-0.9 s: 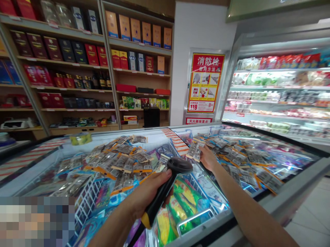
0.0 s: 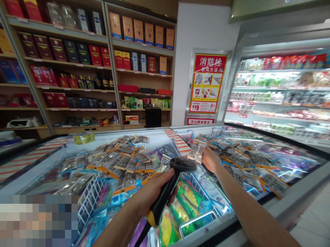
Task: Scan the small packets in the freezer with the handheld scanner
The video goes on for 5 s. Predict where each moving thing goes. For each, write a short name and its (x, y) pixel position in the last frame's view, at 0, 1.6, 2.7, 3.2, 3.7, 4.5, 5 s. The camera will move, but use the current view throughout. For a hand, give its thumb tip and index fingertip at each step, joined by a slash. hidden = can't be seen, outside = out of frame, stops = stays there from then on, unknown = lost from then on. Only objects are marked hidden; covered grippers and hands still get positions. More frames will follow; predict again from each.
black and yellow handheld barcode scanner: (169, 184) (144, 173) (121, 168) (154, 180) (161, 184) (167, 187) (159, 181)
left hand: (175, 168)/(176, 186) (152, 159)/(153, 172) (131, 153)/(132, 168) (162, 166)/(160, 183) (169, 168)/(167, 183) (176, 173)/(173, 186) (166, 166)/(166, 182)

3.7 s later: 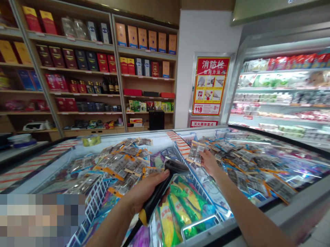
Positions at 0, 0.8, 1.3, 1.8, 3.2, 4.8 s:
black and yellow handheld barcode scanner: (163, 185) (169, 188) (160, 182) (104, 177) (43, 189) (137, 175)
heap of small snack packets: (124, 160) (124, 160) (124, 160) (124, 160) (133, 152) (146, 152)
left hand: (170, 170)/(169, 184) (177, 175)/(174, 188) (168, 168)/(167, 183) (113, 161)/(117, 172) (44, 172)/(66, 175) (142, 161)/(146, 174)

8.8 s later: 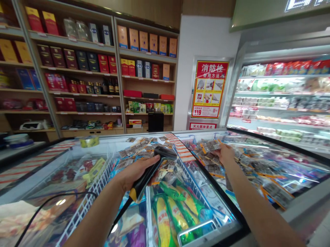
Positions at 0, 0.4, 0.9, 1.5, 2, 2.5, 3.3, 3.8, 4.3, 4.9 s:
black and yellow handheld barcode scanner: (151, 167) (135, 177) (133, 181) (145, 185) (149, 188) stops
small orange-edged snack packet: hidden hidden (171, 166) (188, 155) (188, 154) (188, 154) (188, 154) (186, 161) (187, 154) (188, 155)
left hand: (162, 156)/(159, 170) (144, 163)/(143, 177) (145, 166)/(142, 182) (153, 171)/(151, 188) (158, 173)/(157, 191) (160, 174)/(158, 189) (165, 176)/(161, 190) (162, 173)/(158, 188) (163, 175)/(160, 190) (161, 174)/(160, 188)
right hand: (218, 143)/(222, 143) (230, 142)/(230, 140) (173, 158)/(175, 160) (193, 151)/(193, 151) (192, 150)/(193, 150) (192, 150)/(192, 150) (192, 150)/(191, 147) (186, 161)/(185, 162) (192, 151)/(191, 151) (192, 151)/(194, 153)

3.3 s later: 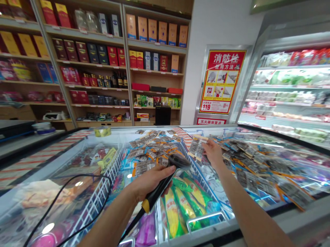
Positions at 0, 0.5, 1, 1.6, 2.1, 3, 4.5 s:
black and yellow handheld barcode scanner: (165, 178) (163, 175) (164, 177) (164, 177) (161, 176) (161, 176) (157, 159)
small orange-edged snack packet: (197, 147) (195, 154) (197, 148) (197, 148) (206, 148) stops
left hand: (177, 166)/(172, 179) (174, 163)/(170, 177) (175, 165)/(171, 179) (173, 163)/(172, 177) (168, 163)/(167, 177) (170, 163)/(166, 178) (172, 158)/(168, 162)
right hand: (202, 143)/(201, 141) (195, 154)/(193, 155) (202, 145)/(201, 145) (202, 145)/(203, 147) (210, 145)/(211, 146) stops

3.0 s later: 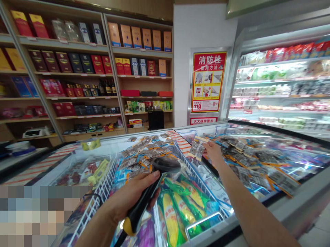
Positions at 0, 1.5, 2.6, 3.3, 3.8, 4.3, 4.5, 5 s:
black and yellow handheld barcode scanner: (152, 186) (147, 169) (156, 177) (162, 175) (165, 175) (166, 184) stops
left hand: (160, 171)/(158, 188) (163, 165)/(160, 169) (168, 168)/(167, 178) (169, 160)/(174, 173) (170, 158)/(176, 172) (182, 174)/(174, 186) stops

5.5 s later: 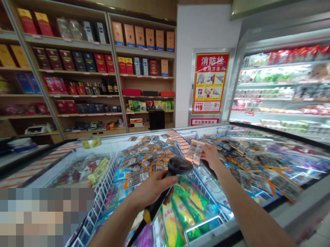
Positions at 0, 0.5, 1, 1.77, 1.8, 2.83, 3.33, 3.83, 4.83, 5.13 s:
black and yellow handheld barcode scanner: (167, 184) (157, 185) (160, 186) (141, 175) (140, 175) (130, 186) (134, 189) (136, 192) (138, 189) (147, 193)
small orange-edged snack packet: hidden hidden hidden hidden hidden (175, 167) hidden hidden (194, 151) (191, 156)
left hand: (180, 176)/(173, 188) (170, 175)/(164, 192) (174, 177)/(167, 195) (155, 162)/(150, 181) (155, 162)/(149, 182) (144, 171)/(140, 187) (149, 175)/(143, 191) (151, 175)/(144, 191) (151, 174)/(147, 189) (159, 182)/(155, 193)

